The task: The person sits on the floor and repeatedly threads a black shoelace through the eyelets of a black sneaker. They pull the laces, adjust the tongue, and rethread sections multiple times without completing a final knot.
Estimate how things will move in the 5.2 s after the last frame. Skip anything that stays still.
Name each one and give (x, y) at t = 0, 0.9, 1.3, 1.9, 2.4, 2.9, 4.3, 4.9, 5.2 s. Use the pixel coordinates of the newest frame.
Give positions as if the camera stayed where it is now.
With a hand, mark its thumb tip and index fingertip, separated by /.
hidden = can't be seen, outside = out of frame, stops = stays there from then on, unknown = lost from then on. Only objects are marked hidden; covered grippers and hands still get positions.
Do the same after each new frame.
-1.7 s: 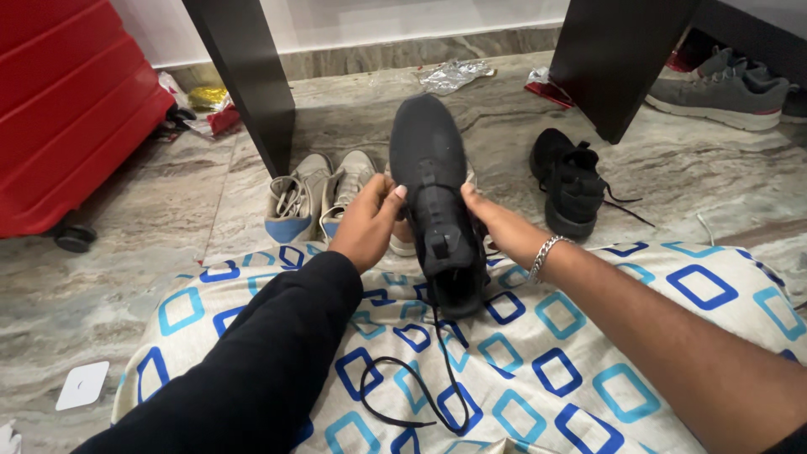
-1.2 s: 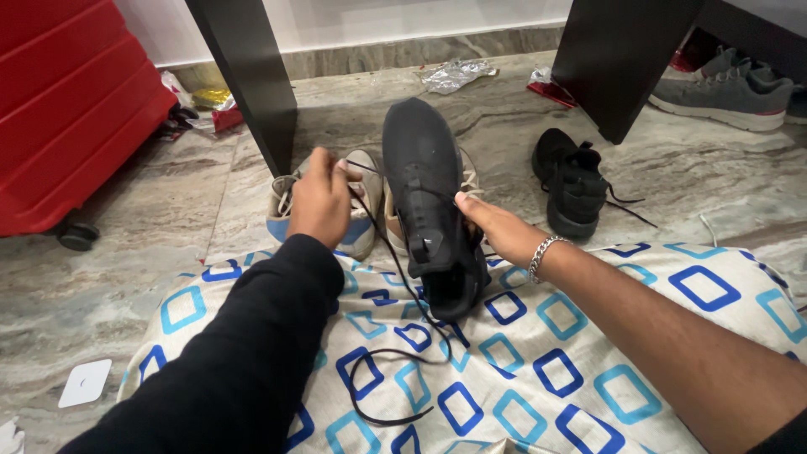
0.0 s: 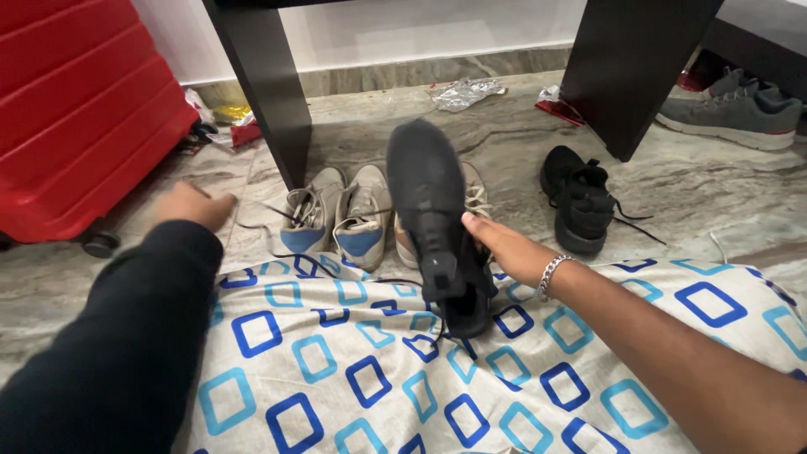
black sneaker: (436, 227) (442, 229) (439, 223) (444, 238) (434, 232) (436, 237) (474, 205) (584, 157) (619, 154)
black shoelace: (277, 240) (390, 275) (391, 273) (397, 276) (390, 234) (390, 245) (319, 240) (382, 272) (306, 256)
left hand: (230, 197)/(200, 191) (416, 159)/(415, 158) (394, 163)/(381, 149) (444, 212)/(450, 209) (365, 81)/(368, 77) (403, 138)/(419, 122) (457, 201)/(445, 184) (338, 185)/(337, 185) (173, 162)/(182, 165)
right hand: (467, 216)/(458, 220) (461, 223)/(456, 240) (467, 220)/(460, 234) (464, 228)/(456, 232) (460, 229)/(459, 241) (464, 224)/(460, 239) (483, 199)/(488, 216) (595, 148)/(596, 160) (634, 134)/(631, 151)

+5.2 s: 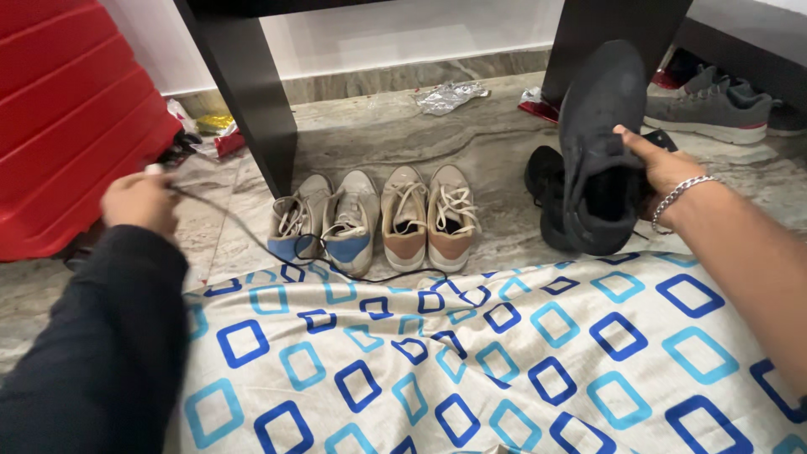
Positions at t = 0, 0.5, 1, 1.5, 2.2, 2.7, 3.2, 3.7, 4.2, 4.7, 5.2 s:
black sneaker: (601, 149) (548, 186) (506, 206) (508, 190) (506, 181) (515, 169) stops
black shoelace: (296, 261) (315, 263) (370, 241) (380, 227) (461, 184) (517, 174) (687, 39) (678, 89) (561, 92) (542, 116) (581, 104)
left hand: (158, 171)/(168, 174) (230, 148)/(229, 159) (391, 184)/(386, 191) (404, 191)/(398, 195) (490, 179)/(484, 180) (514, 157)/(514, 145) (494, 128)/(503, 141) (542, 189)/(532, 220) (479, 20)/(505, 53) (497, 90)/(509, 100) (543, 178)/(551, 206)
right hand: (618, 129)/(616, 145) (552, 158)/(556, 186) (512, 172)/(518, 200) (530, 157)/(533, 184) (521, 224)/(523, 199) (502, 198)/(472, 217) outside/(655, 7) outside (496, 169)/(477, 196) (515, 111)/(494, 117) (570, 65)/(546, 101)

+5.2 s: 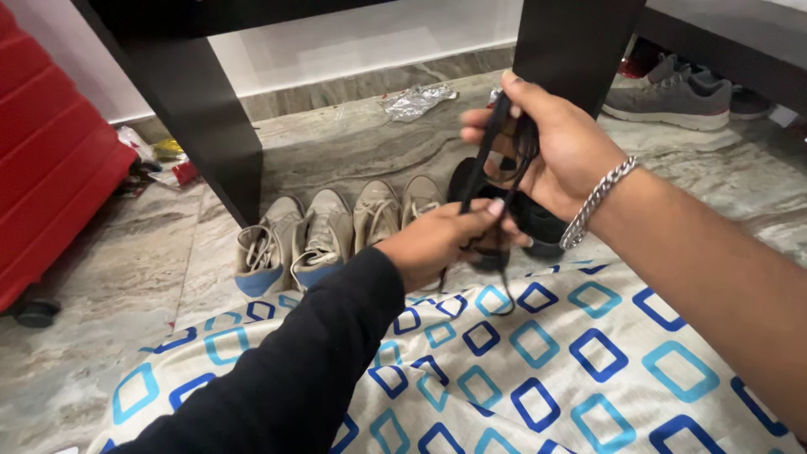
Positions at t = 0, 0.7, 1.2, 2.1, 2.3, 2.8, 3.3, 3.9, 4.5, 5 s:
black sneaker: (540, 227) (540, 227) (540, 227) (540, 227) (540, 227) (527, 165) (498, 119) (371, 210) (321, 236) (365, 213)
black shoelace: (501, 164) (485, 212) (509, 144) (511, 222) stops
black shoelace: (583, 212) (583, 212) hidden hidden hidden hidden (469, 124) (390, 188) (354, 211) (395, 207)
left hand: (501, 201)/(512, 227) (480, 152)/(500, 161) (455, 215)/(464, 211) (436, 224)/(441, 224) (435, 225)/(438, 226) (435, 222)/(440, 223) (431, 167)/(421, 171) (417, 275)/(409, 250) (373, 271)/(367, 263) (388, 273)/(377, 264)
right hand: (515, 81)/(494, 120) (469, 188)/(473, 213) (502, 113)/(502, 126) (500, 194)/(511, 187) (541, 199)/(552, 176) (549, 198)/(553, 170) (510, 176)/(524, 158) (442, 287)/(430, 250) (424, 302)/(399, 233) (443, 213)/(450, 218)

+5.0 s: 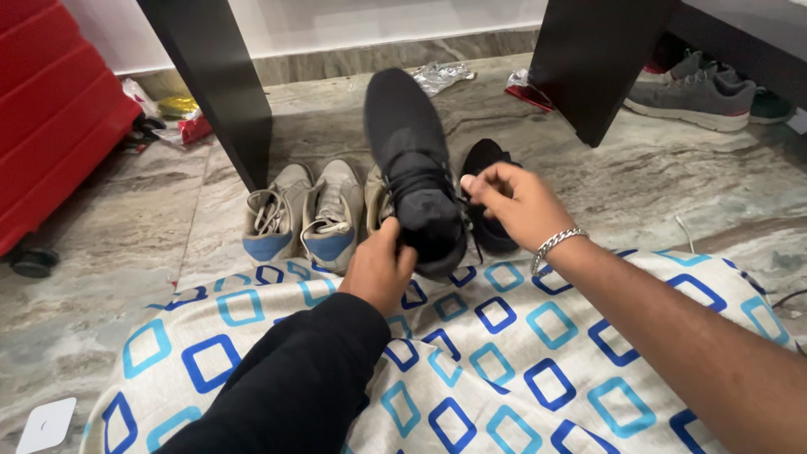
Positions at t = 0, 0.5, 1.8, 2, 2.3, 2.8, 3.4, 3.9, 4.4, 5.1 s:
black sneaker: (415, 174) (442, 202) (449, 209) (450, 209) (459, 207) (448, 210) (454, 211) (447, 207) (445, 209) (454, 211)
black shoelace: (422, 179) (443, 205) (446, 209) (454, 211) (460, 207) (455, 213) (463, 212) (472, 225) (466, 227) (450, 210)
left hand: (408, 245)/(397, 236) (426, 268)/(415, 257) (424, 222)/(418, 195) (446, 228)/(446, 215) (449, 205)/(446, 202) (442, 204)/(435, 205) (456, 223)/(449, 210) (466, 242)/(466, 217) (455, 235)/(451, 231) (429, 185)/(427, 195)
right hand: (469, 190)/(474, 196) (485, 223)/(485, 217) (471, 224)/(469, 213) (471, 231)/(469, 225) (476, 234)/(475, 203) (478, 238)/(478, 232) (486, 232)/(483, 231) (481, 232)/(476, 234) (474, 236)/(474, 236) (479, 244)/(487, 208)

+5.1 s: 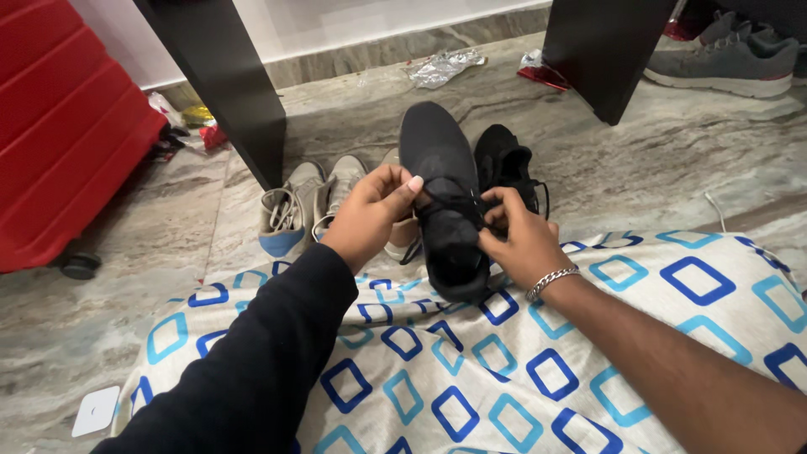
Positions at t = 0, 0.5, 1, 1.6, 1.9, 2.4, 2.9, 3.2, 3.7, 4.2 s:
black sneaker: (445, 202) (461, 197) (445, 202) (436, 205) (440, 206) (447, 205) (444, 202) (444, 204) stops
black shoelace: (448, 202) (467, 200) (446, 203) (452, 210) (445, 207) stops
left hand: (422, 177)/(422, 188) (468, 262)/(462, 223) (421, 200)/(428, 212) (445, 222)/(426, 223) (431, 222)/(421, 222) (319, 195)/(326, 197) (432, 256)/(409, 261) (428, 240)/(413, 235) (431, 246)/(412, 242) (423, 232)/(404, 211)
right hand: (480, 234)/(487, 197) (485, 237)/(487, 178) (481, 239)/(479, 186) (477, 237)/(473, 183) (475, 236)/(479, 199) (485, 228)/(480, 205) (488, 228)/(482, 206) (491, 229)/(486, 206) (497, 229)/(489, 205) (484, 229)/(478, 207)

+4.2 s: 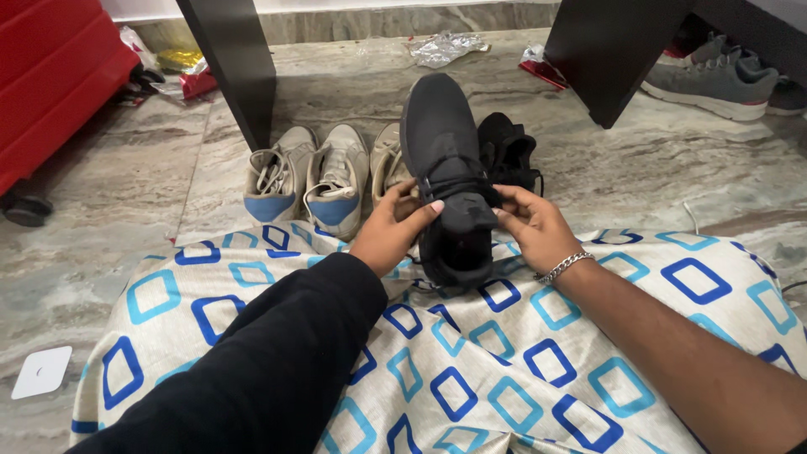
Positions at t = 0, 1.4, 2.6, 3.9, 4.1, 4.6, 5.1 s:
black shoelace: (454, 180) (432, 193) (470, 182) (471, 181) (505, 158) (445, 197) (438, 195)
left hand: (433, 208)/(412, 186) (419, 204)/(421, 201) (419, 204)/(417, 196) (418, 206)/(415, 198) (419, 206)/(414, 196) (424, 208)/(422, 204) (424, 208)/(421, 202)
right hand: (493, 213)/(488, 190) (436, 200)/(437, 193) (522, 158)/(509, 152) (504, 161)/(507, 163) (549, 120)/(545, 133) (441, 213)/(442, 192) (449, 213)/(459, 199)

